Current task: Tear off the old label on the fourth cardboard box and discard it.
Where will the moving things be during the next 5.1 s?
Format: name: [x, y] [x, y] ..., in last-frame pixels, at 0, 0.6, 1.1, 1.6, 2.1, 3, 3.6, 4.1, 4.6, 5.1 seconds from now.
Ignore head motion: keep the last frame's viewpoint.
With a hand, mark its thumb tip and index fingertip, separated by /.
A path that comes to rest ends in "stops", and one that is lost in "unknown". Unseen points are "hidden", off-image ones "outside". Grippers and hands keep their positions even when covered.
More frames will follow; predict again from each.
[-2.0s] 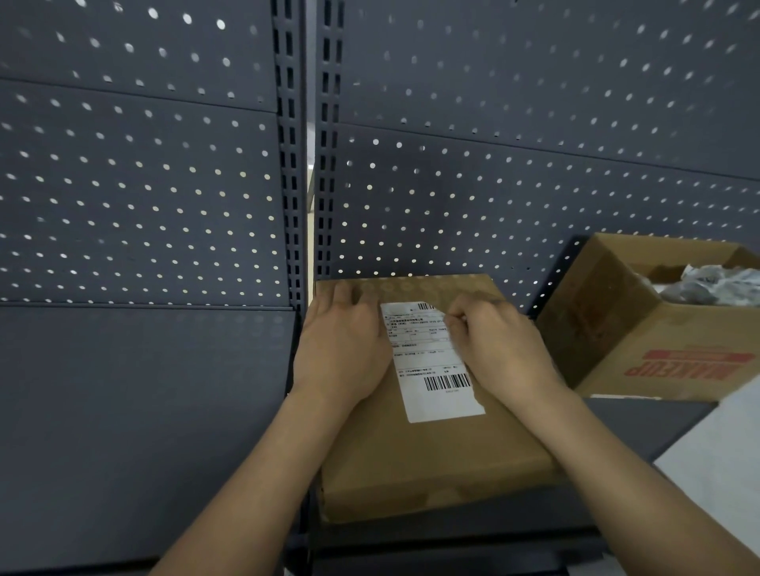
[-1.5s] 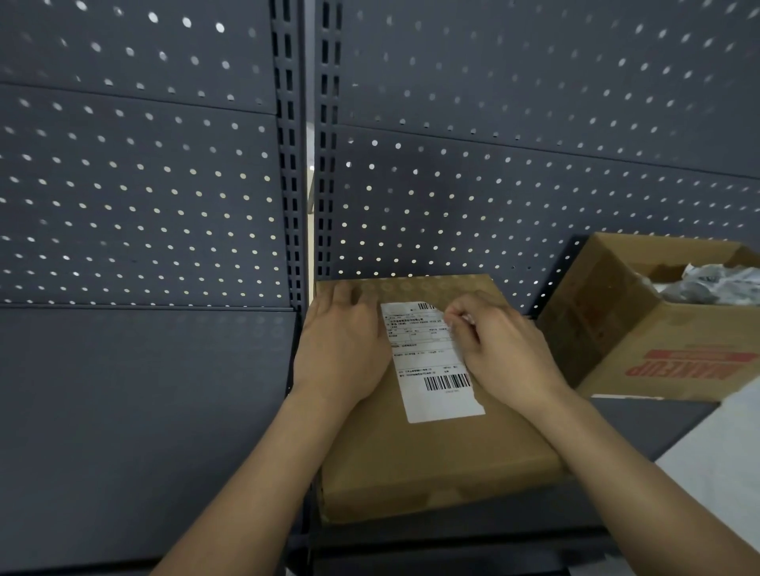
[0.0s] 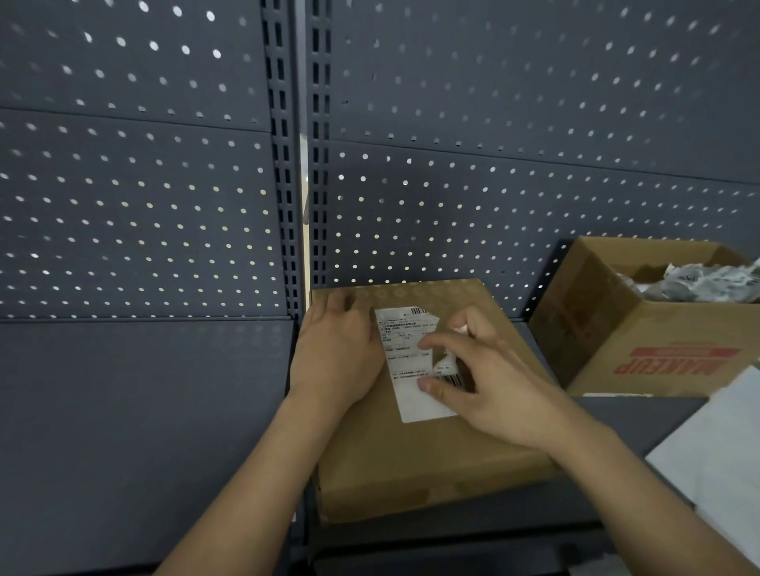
left hand: [370, 317]/[365, 305] [368, 322]/[364, 304] [367, 322]/[365, 302] [371, 317]/[366, 304] [350, 325]/[358, 307] stops
right hand: [417, 380]/[414, 341] [434, 381]/[462, 373] [468, 331]/[450, 336] [450, 303]/[443, 312] [443, 311]/[441, 314] [464, 313]/[452, 319] [456, 321]/[438, 320] [455, 317]/[448, 331] [450, 318]/[441, 326] [452, 319]/[447, 325]

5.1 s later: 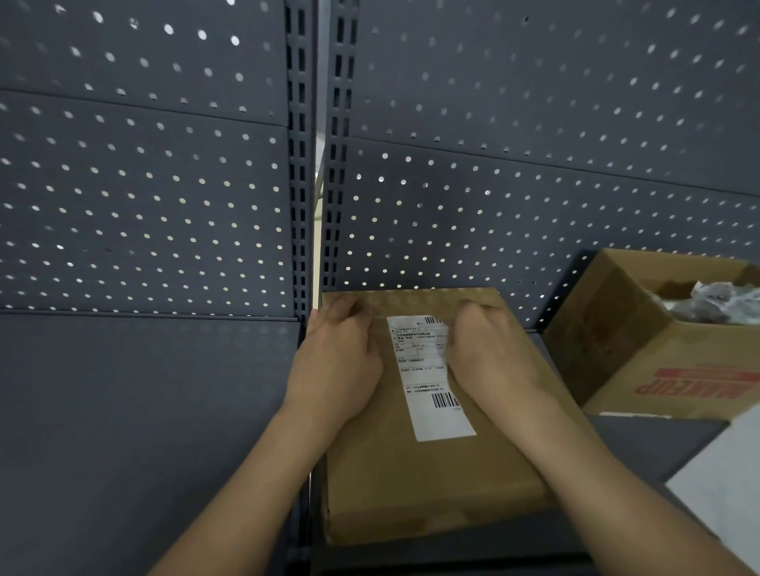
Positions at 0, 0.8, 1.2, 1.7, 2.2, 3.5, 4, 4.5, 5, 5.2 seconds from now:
right hand: [468, 330]/[463, 337] [456, 315]/[451, 322] [466, 330]/[458, 339] [451, 313]/[455, 306] [427, 320]/[425, 337] [431, 342]/[434, 356] [426, 365]/[417, 332] [443, 383]/[435, 383] [455, 375]/[444, 380] [463, 371]/[445, 370]

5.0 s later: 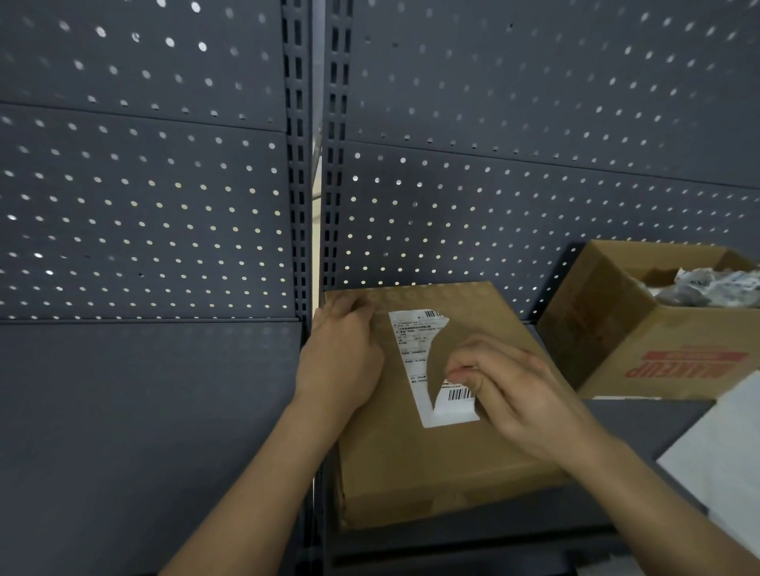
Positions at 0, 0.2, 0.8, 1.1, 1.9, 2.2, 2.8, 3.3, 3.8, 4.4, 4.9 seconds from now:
right hand: [456, 364]/[446, 370] [464, 360]/[447, 360] [457, 347]/[439, 329] [467, 337]/[438, 333] [389, 298]/[381, 303] [392, 304]/[381, 307] [398, 305]/[374, 310] [400, 300]/[397, 312] [393, 307]/[386, 311] [394, 314]/[379, 301] [403, 305]/[405, 313]

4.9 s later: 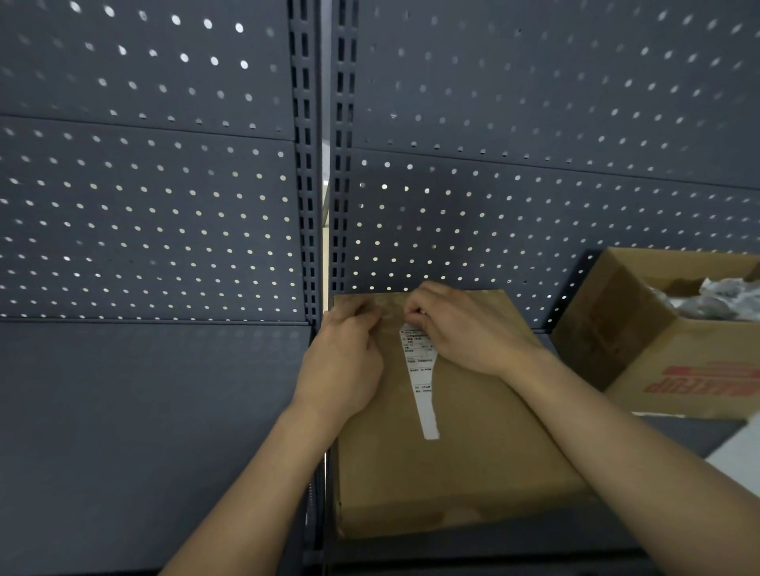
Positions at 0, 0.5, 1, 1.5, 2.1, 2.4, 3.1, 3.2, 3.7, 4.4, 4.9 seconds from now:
old printed shipping label: [420, 371] [423, 370] [422, 370] [422, 377] [425, 381] [425, 388] [450, 383] [452, 382] [488, 375] [583, 340] outside
left hand: [359, 334]/[383, 305] [361, 331]/[383, 306] [361, 330]/[385, 303] [363, 331]/[384, 303] [364, 330]/[387, 303] [363, 331]/[386, 304] [364, 329]/[388, 305] [366, 331]/[389, 311] [372, 331]/[387, 324] [425, 317]/[429, 323] [594, 340]/[586, 356]
right hand: [409, 312]/[411, 319] [444, 316]/[438, 323] [430, 339]/[425, 266] [434, 331]/[420, 337] [460, 337]/[426, 337] [428, 364]/[438, 359] [450, 357]/[445, 332] [453, 357]/[444, 295] [499, 322]/[484, 312] [557, 339]/[601, 314] outside

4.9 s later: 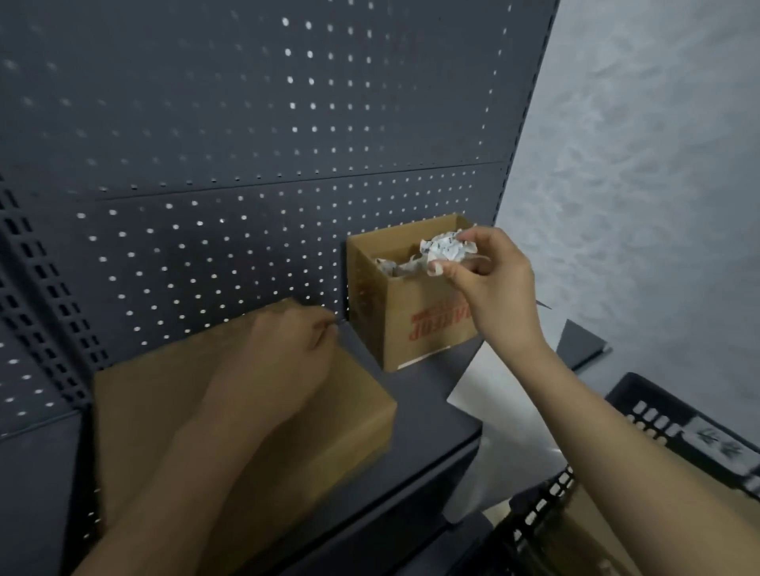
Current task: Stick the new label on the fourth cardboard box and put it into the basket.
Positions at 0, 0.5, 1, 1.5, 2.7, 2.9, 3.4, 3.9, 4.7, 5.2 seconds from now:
old printed shipping label: [446, 249] [464, 234] [465, 243] [470, 243] [482, 240] stops
new white label: [513, 428] [513, 428] [525, 403] [504, 416] [508, 412] [523, 410] [540, 429] [557, 416] [572, 463] [575, 459]
left hand: [324, 320]/[329, 335] [447, 322]/[442, 330] [522, 360]/[484, 353] [516, 381]/[487, 355] [504, 381]/[509, 338] [536, 361]/[521, 347] [523, 401]/[540, 377] [520, 343]/[532, 356] [550, 402]/[570, 398] [567, 402]/[563, 411]
right hand: [436, 259]/[455, 240] [475, 228]/[472, 206] [481, 225]/[487, 252] [477, 226]/[471, 232] [527, 255]/[519, 254] [535, 295]/[526, 298] [533, 344]/[531, 349] [572, 365]/[574, 360] [554, 387]/[548, 382] [564, 385]/[555, 383]

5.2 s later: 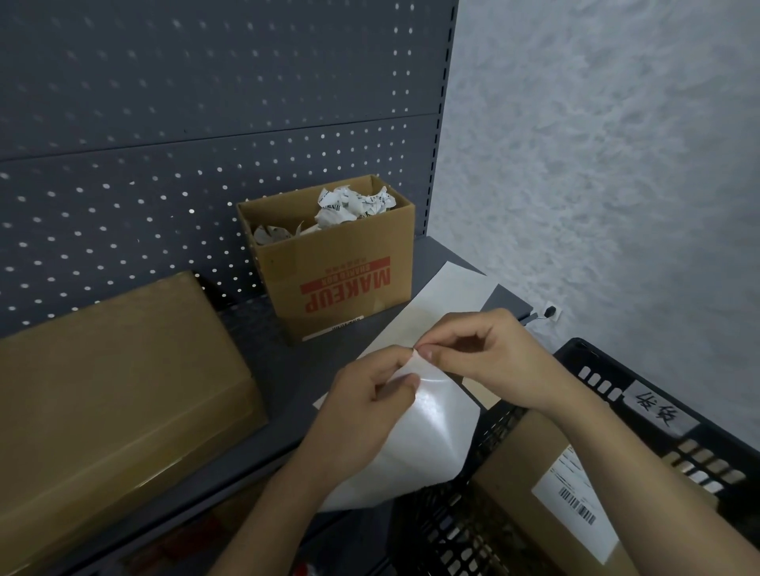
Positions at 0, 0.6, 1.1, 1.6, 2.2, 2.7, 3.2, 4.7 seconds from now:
new white label: [422, 432] [412, 431] [401, 422] [401, 355] [411, 309] [426, 303] [444, 295] [513, 262]
white label backing sheet: hidden hidden hidden [371, 431] [359, 415] [341, 416] [343, 409] [337, 387]
left hand: [420, 374]/[423, 382] [404, 352]/[412, 350] [394, 345]/[404, 347] [370, 342]/[374, 345] [331, 340]/[339, 342] [298, 333]/[308, 327] [285, 326]/[303, 317] [283, 328]/[293, 315]
right hand: [424, 355]/[414, 353] [413, 352]/[403, 342] [415, 326]/[408, 328] [439, 296]/[432, 300] [468, 278]/[457, 279] [484, 273]/[472, 274] [505, 272]/[494, 271] [581, 252]/[569, 252]

